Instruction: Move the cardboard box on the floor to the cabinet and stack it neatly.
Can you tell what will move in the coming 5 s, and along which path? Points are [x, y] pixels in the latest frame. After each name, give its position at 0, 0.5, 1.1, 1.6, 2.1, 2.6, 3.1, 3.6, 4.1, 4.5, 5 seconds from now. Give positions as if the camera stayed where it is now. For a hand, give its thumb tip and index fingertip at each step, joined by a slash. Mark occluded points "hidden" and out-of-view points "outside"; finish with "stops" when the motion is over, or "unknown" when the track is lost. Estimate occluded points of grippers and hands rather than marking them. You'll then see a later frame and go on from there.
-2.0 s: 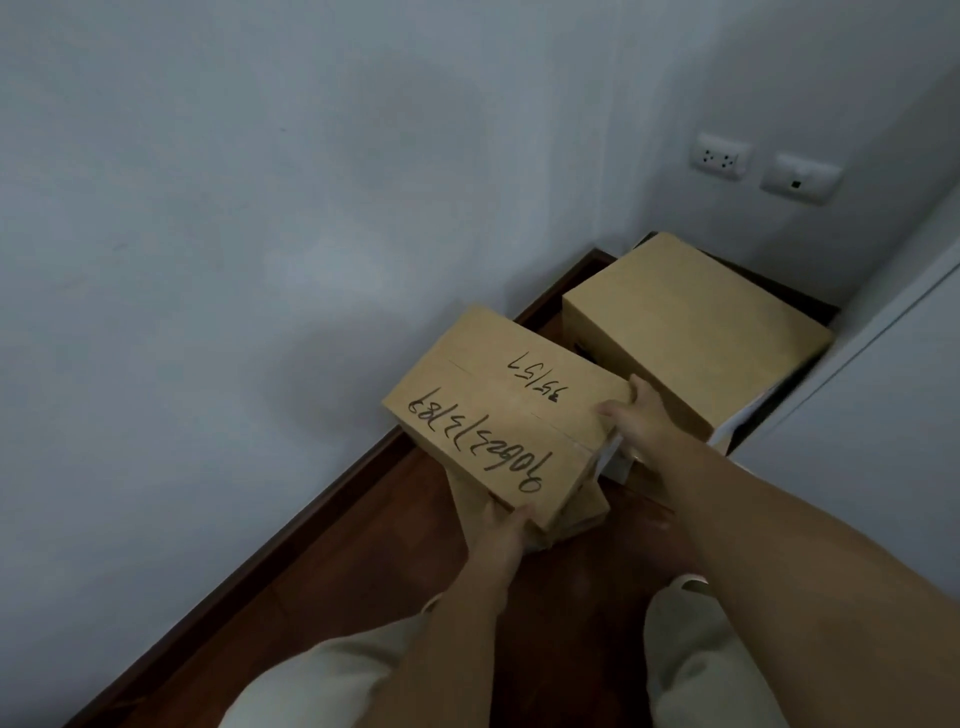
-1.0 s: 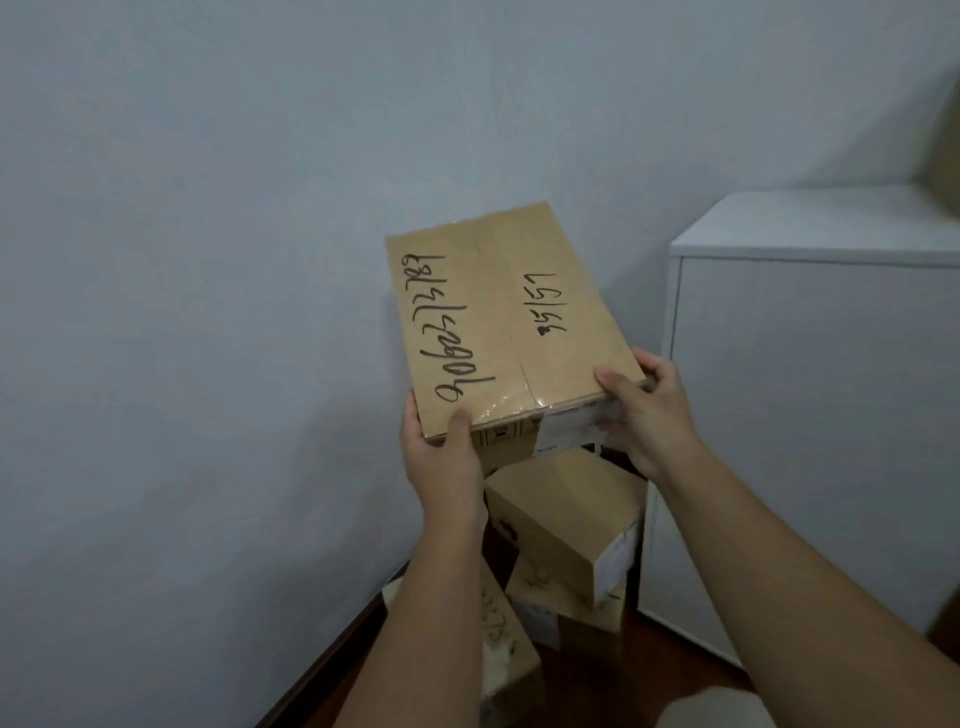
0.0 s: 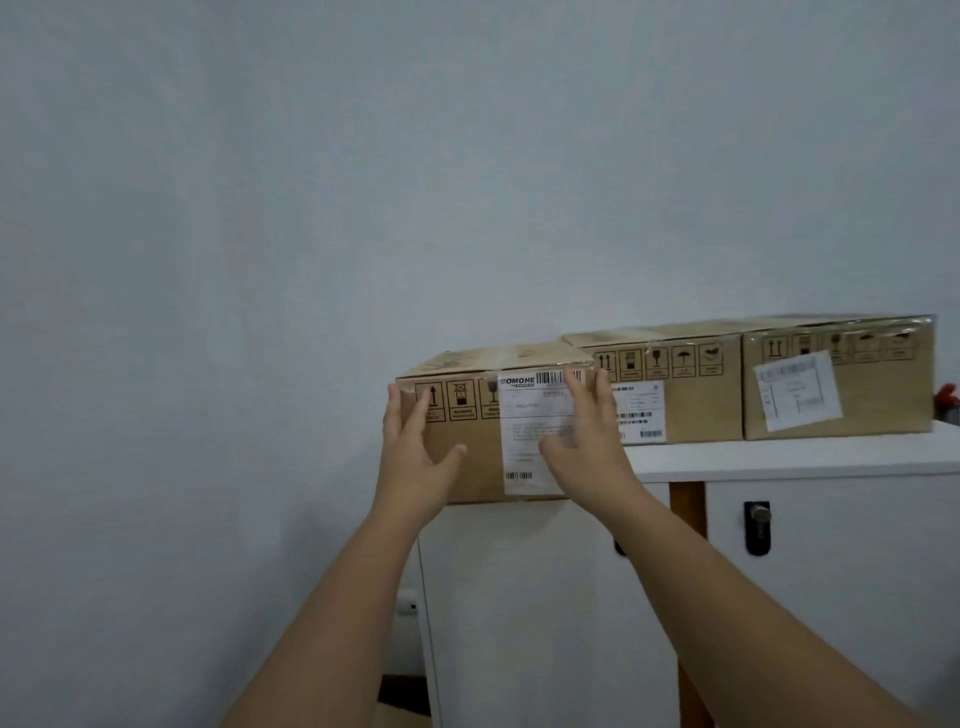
cardboard box marked 35/57: [498, 423] [494, 400] [505, 389] [509, 407] stops
cardboard box with torn top marked 38/57: outside outside outside outside outside outside outside outside [132, 611] [564, 261] [875, 239]
left hand: [464, 442]/[423, 383] [480, 439]/[443, 387] [482, 431]/[469, 404] [285, 665]/[278, 646] outside outside outside outside outside [524, 390]/[396, 364] [751, 292]/[726, 207]
right hand: [544, 436]/[565, 364] [531, 447]/[547, 401] [530, 445]/[545, 406] [399, 666]/[386, 645] outside outside outside outside [315, 618]/[349, 562] [704, 335]/[743, 282] outside

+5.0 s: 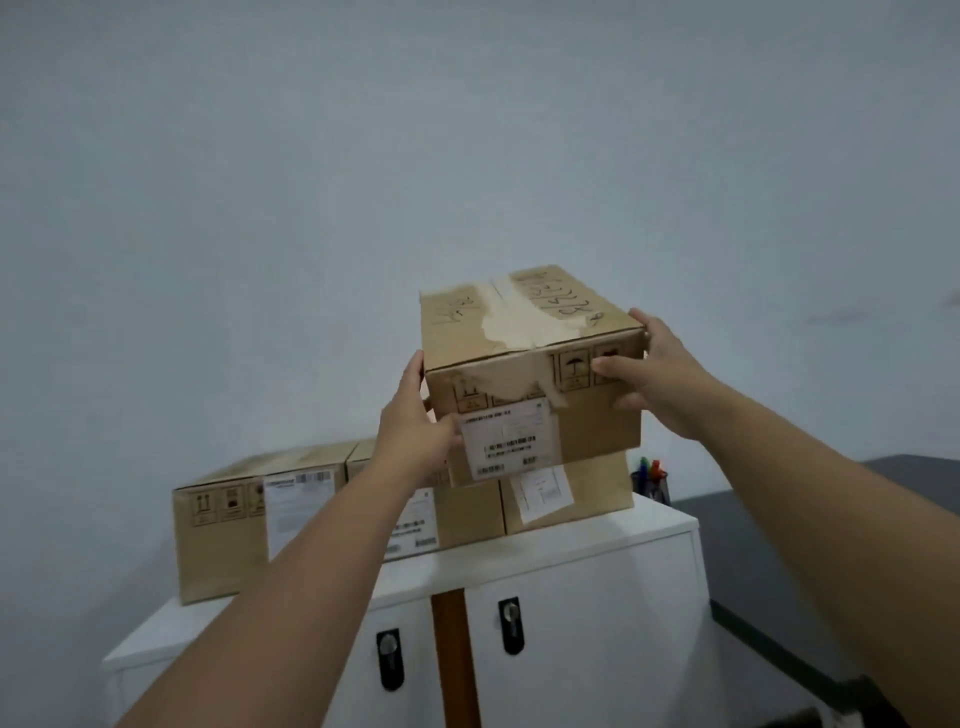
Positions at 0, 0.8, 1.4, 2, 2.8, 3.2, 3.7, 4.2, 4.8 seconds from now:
cardboard box with torn top marked 38/57: [528, 375] [540, 375] [548, 378] [547, 375] hidden hidden hidden hidden hidden
left hand: [459, 414]/[434, 345] [481, 443]/[483, 388] [495, 449]/[501, 402] [506, 460]/[492, 414] outside outside outside outside outside
right hand: [590, 362]/[624, 307] [577, 421]/[586, 374] [578, 420]/[601, 382] [578, 426]/[589, 399] outside outside outside outside outside

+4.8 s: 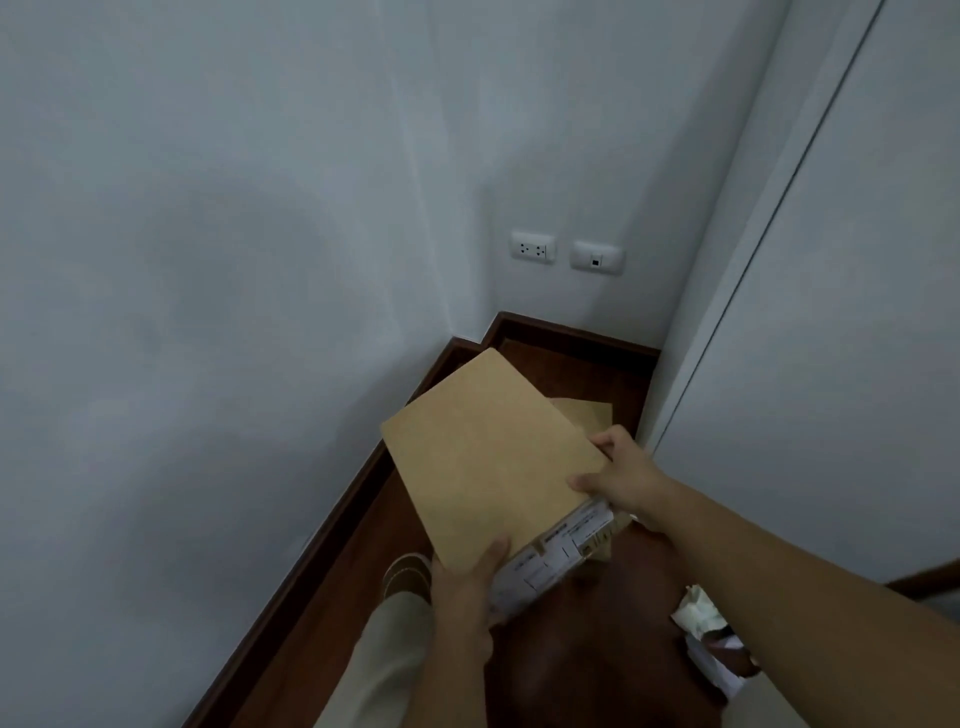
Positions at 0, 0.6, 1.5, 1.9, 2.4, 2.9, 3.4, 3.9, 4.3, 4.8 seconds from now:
plain-topped cardboard box: [498, 477] [447, 197] hidden hidden hidden hidden hidden hidden hidden hidden
cardboard box marked 54/57: [585, 423] [585, 423] [585, 423] [585, 423] [585, 423] [585, 423] [585, 423] [585, 423] [585, 423] [550, 461]
left hand: [510, 535]/[465, 534] [584, 574]/[356, 435] unknown
right hand: [566, 481]/[586, 445] [846, 296]/[957, 133] unknown

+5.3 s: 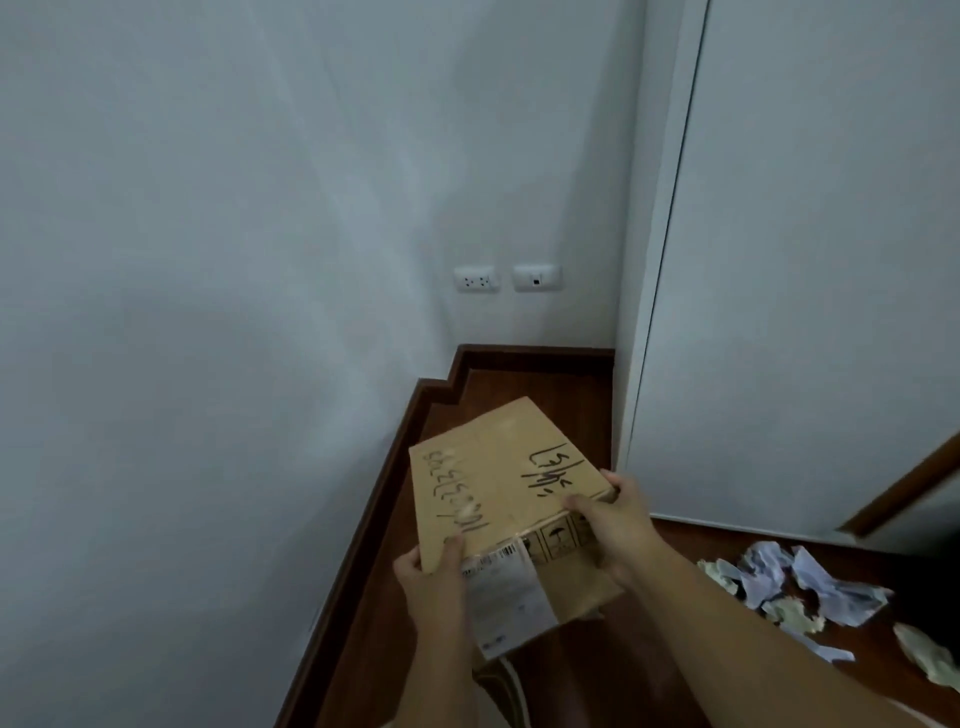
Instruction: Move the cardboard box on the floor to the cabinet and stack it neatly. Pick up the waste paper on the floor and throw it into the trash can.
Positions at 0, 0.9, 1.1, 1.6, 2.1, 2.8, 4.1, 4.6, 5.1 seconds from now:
cardboard box marked 54/57: [510, 518] outside hidden hidden outside outside hidden hidden hidden
crumpled yellow paper: [718, 575] [718, 575] [718, 575] [718, 575] [718, 575] [718, 575] [718, 575] [718, 575] [685, 578]
long crumpled white paper: [818, 648] [818, 648] [818, 648] [818, 648] [818, 648] [818, 648] [818, 648] [818, 648] [801, 669]

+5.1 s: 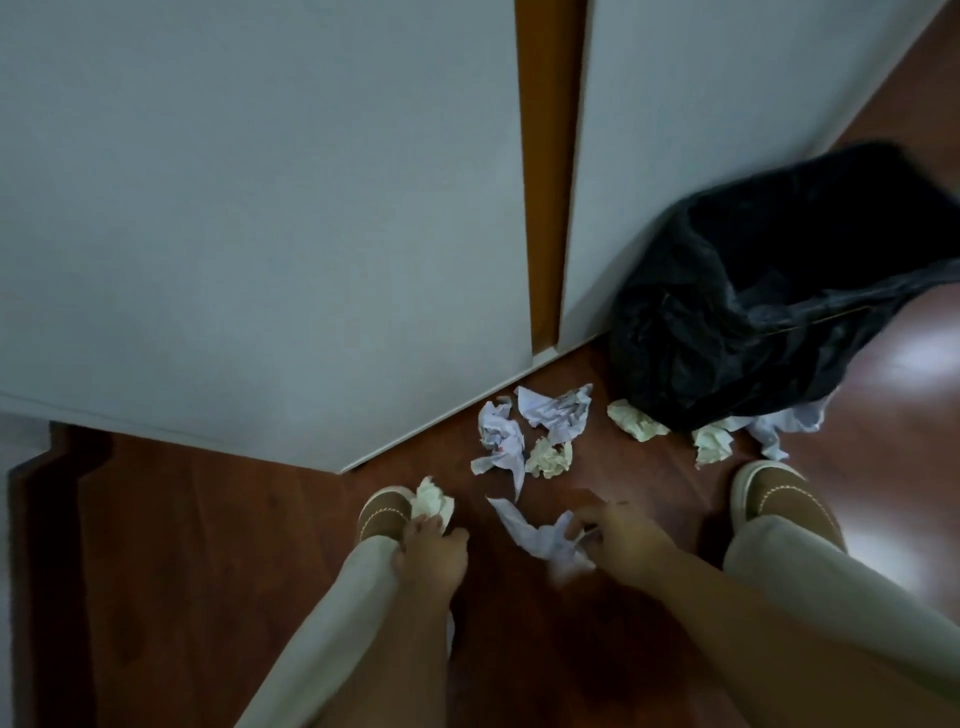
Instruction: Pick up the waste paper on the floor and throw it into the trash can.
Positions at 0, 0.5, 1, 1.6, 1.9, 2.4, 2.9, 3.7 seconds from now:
crumpled yellow paper: [432, 503] [656, 212] [734, 295] stops
long crumpled white paper: [540, 537] [833, 300] [828, 266] [828, 266] [828, 266] [828, 266] hidden hidden
crumpled white paper: [501, 441] [501, 441] [501, 441] [501, 441] [489, 445] [483, 351] [789, 215] [772, 246]
crumpled white paper with red print: [557, 411] [557, 411] [557, 411] [557, 411] [543, 423] [582, 341] [877, 210] [857, 233]
crumpled yellow paper: [549, 458] [549, 458] [549, 458] [549, 458] [549, 458] [549, 458] [553, 471] [559, 491]
left hand: [459, 530]/[445, 523] [726, 309]/[696, 241] [666, 328]/[655, 299] [534, 463]/[522, 437] [519, 474]/[517, 472] [537, 412]/[528, 372] [802, 255]/[845, 231] [586, 523]/[571, 470]
right hand: [587, 543]/[568, 540] outside [939, 268]/[898, 236] [581, 431]/[566, 389] [567, 410]/[556, 401] [642, 347]/[635, 329] outside [644, 449]/[618, 404]

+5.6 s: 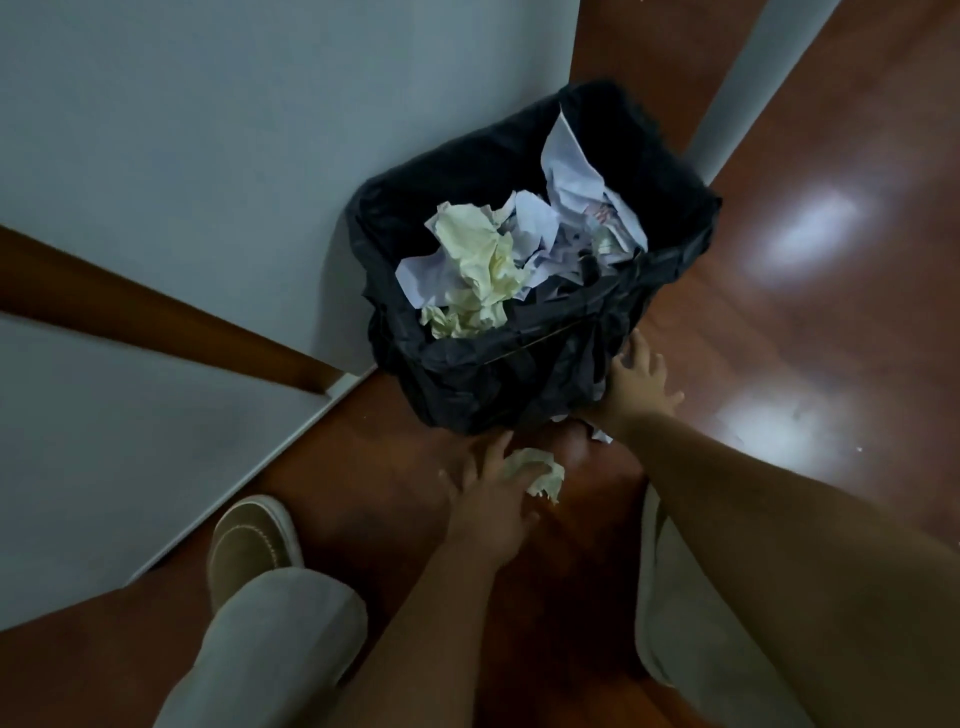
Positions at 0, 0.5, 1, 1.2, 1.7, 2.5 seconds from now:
crumpled yellow paper: [537, 473] [515, 511] [444, 257] [478, 245] [436, 270] [436, 270]
crumpled white paper: [597, 428] [626, 422] outside [649, 19] [548, 239] [548, 239]
trash can with black liner: [528, 263] [528, 263] [528, 263] [528, 263] [517, 290] [562, 221]
left hand: [536, 509]/[550, 461] [495, 506]/[509, 498] [370, 317]/[395, 293] [463, 264]/[462, 194] [455, 333]/[404, 281] [528, 272]/[453, 237]
right hand: [563, 404]/[595, 339] [629, 411]/[644, 394] outside [642, 38]/outside [664, 202]/[646, 173] [747, 98]/[725, 88]

